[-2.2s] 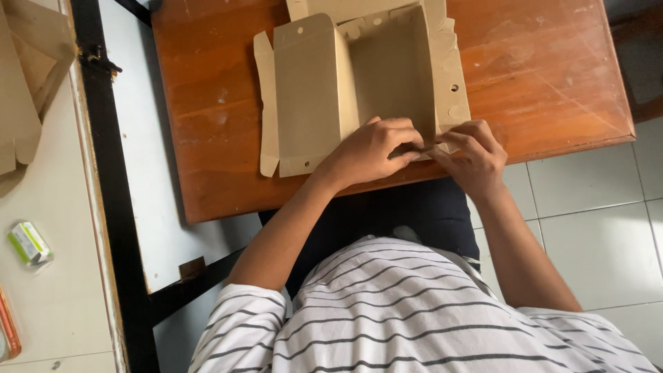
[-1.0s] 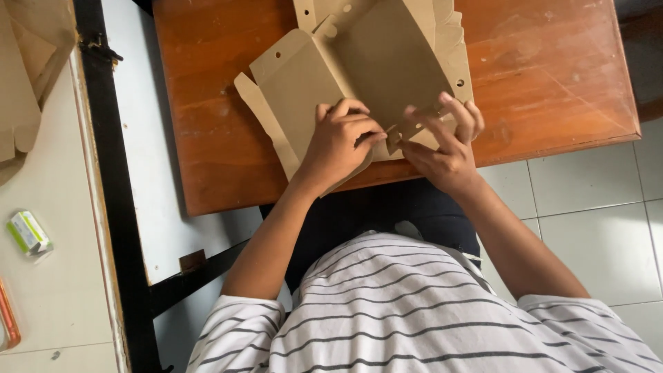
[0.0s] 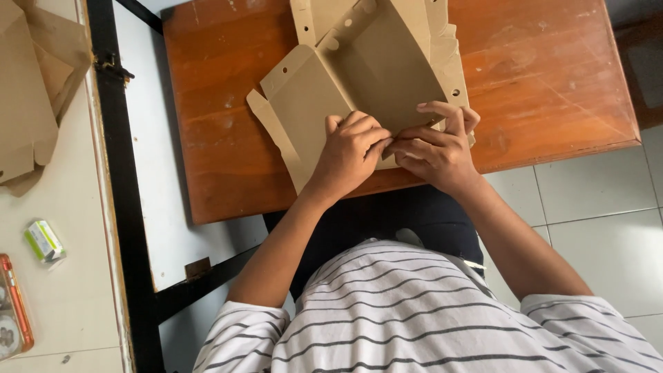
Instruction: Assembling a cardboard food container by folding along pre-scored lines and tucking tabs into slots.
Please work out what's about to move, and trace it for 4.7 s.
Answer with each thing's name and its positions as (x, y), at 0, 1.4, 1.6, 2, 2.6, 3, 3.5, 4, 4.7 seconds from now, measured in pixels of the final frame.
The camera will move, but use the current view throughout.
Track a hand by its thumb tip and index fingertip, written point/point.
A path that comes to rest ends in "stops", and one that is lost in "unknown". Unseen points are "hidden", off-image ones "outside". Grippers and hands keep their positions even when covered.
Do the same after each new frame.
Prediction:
brown cardboard food container: (354, 91) (351, 102) (354, 108) (356, 111) (358, 109) (432, 162) (411, 236) (416, 230) (422, 231)
left hand: (388, 140)/(389, 144) (380, 163)/(387, 162) (370, 128)/(368, 121) (328, 62)/(326, 63) (380, 77)/(383, 67) (420, 218)/(421, 219) (437, 273)/(440, 212) (426, 232)/(434, 221) (423, 251)/(429, 246)
right hand: (395, 140)/(395, 147) (399, 163)/(425, 115) (428, 134)/(444, 95) (431, 130)/(437, 103) (450, 176)/(449, 104) (494, 159)/(515, 86) (453, 189)/(441, 147) (452, 216)/(438, 190) (463, 234)/(455, 216)

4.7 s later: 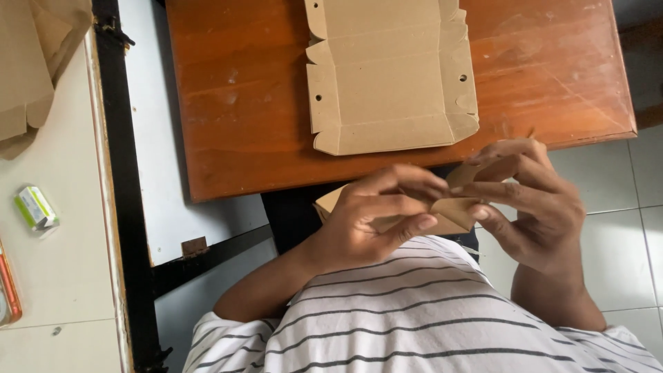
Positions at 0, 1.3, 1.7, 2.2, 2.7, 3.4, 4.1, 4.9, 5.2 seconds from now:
brown cardboard food container: (430, 207) (422, 207) (412, 151) (423, 120) (417, 118) (409, 114) stops
left hand: (433, 225)/(438, 222) (443, 334)/(377, 339) (435, 170)/(427, 175) (463, 115)/(455, 98) (465, 105)/(466, 100) (454, 101)/(450, 102) (460, 102)/(452, 110) (469, 104)/(463, 104) (473, 108)/(468, 114)
right hand: (471, 211)/(462, 195) (541, 309)/(533, 307) (488, 188)/(512, 144) (487, 111)/(494, 106) (485, 96)/(496, 102) (472, 102)/(486, 106) (470, 99)/(486, 107) (481, 94)/(495, 121) (470, 97)/(489, 122)

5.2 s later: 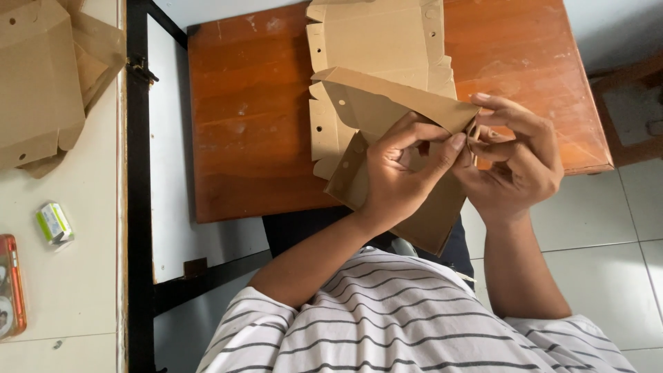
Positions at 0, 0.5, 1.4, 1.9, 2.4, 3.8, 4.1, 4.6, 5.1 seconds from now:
brown cardboard food container: (406, 145) (392, 133) (408, 160) (415, 127) (408, 128) (382, 128) (372, 110) (343, 129) (356, 125)
left hand: (458, 141)/(454, 146) (452, 152)/(452, 145) (376, 183)/(371, 137) (443, 206)/(414, 195) (388, 183)/(386, 194) (346, 201)/(345, 196) (303, 113)/(303, 100) (276, 132)/(263, 109) (290, 125)/(275, 105)
right hand: (456, 132)/(474, 154) (454, 169)/(487, 147) (438, 181)/(450, 143) (439, 199)/(505, 205) (402, 189)/(407, 195) (423, 155)/(442, 128) (436, 147)/(453, 101) (409, 137)/(425, 123) (424, 108)/(425, 105)

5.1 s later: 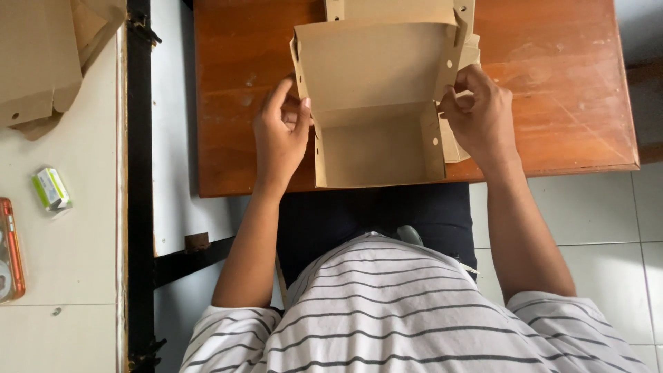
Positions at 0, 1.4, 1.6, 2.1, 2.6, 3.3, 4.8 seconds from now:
brown cardboard food container: (375, 106) (381, 123) (382, 124) (392, 116) (391, 114) (391, 113) hidden
left hand: (304, 101)/(290, 78) (330, 155)/(329, 158) (334, 161)/(314, 176) (382, 156)/(380, 122) (391, 157)/(388, 128) (351, 138)/(324, 99) (295, 120)/(280, 94)
right hand: (450, 92)/(451, 89) (386, 164)/(382, 150) (386, 168)/(385, 152) (434, 165)/(446, 156) (440, 152)/(442, 159) (424, 144)/(464, 105) unknown

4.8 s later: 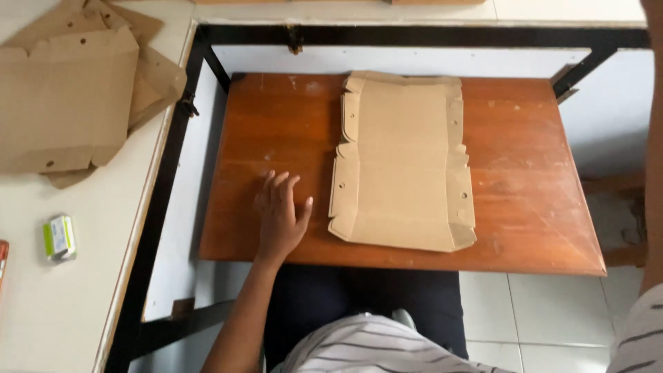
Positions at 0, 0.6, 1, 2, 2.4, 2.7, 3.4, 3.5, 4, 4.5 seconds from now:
left hand: (311, 198)/(301, 175) (313, 202)/(301, 187) (336, 220)/(324, 186) (369, 207)/(370, 199) (359, 205)/(366, 196) (358, 206)/(365, 197) (360, 213)/(369, 202) (358, 221)/(370, 218) (429, 255)/(442, 224) (434, 256)/(440, 224)

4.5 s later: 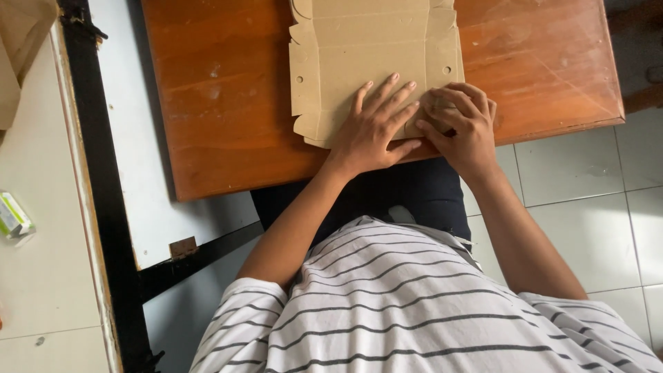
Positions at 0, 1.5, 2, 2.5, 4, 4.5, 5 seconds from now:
left hand: (417, 142)/(420, 105) (325, 130)/(322, 113) (323, 154)/(322, 133) (317, 133)/(286, 110) (367, 87)/(353, 47) (378, 90)/(368, 47) (402, 99)/(404, 59)
right hand: (419, 120)/(427, 110) (365, 149)/(360, 120) (345, 149)/(336, 127) (396, 115)/(405, 91) (450, 55)/(456, 23) (420, 76)/(407, 42) (411, 71)/(424, 33)

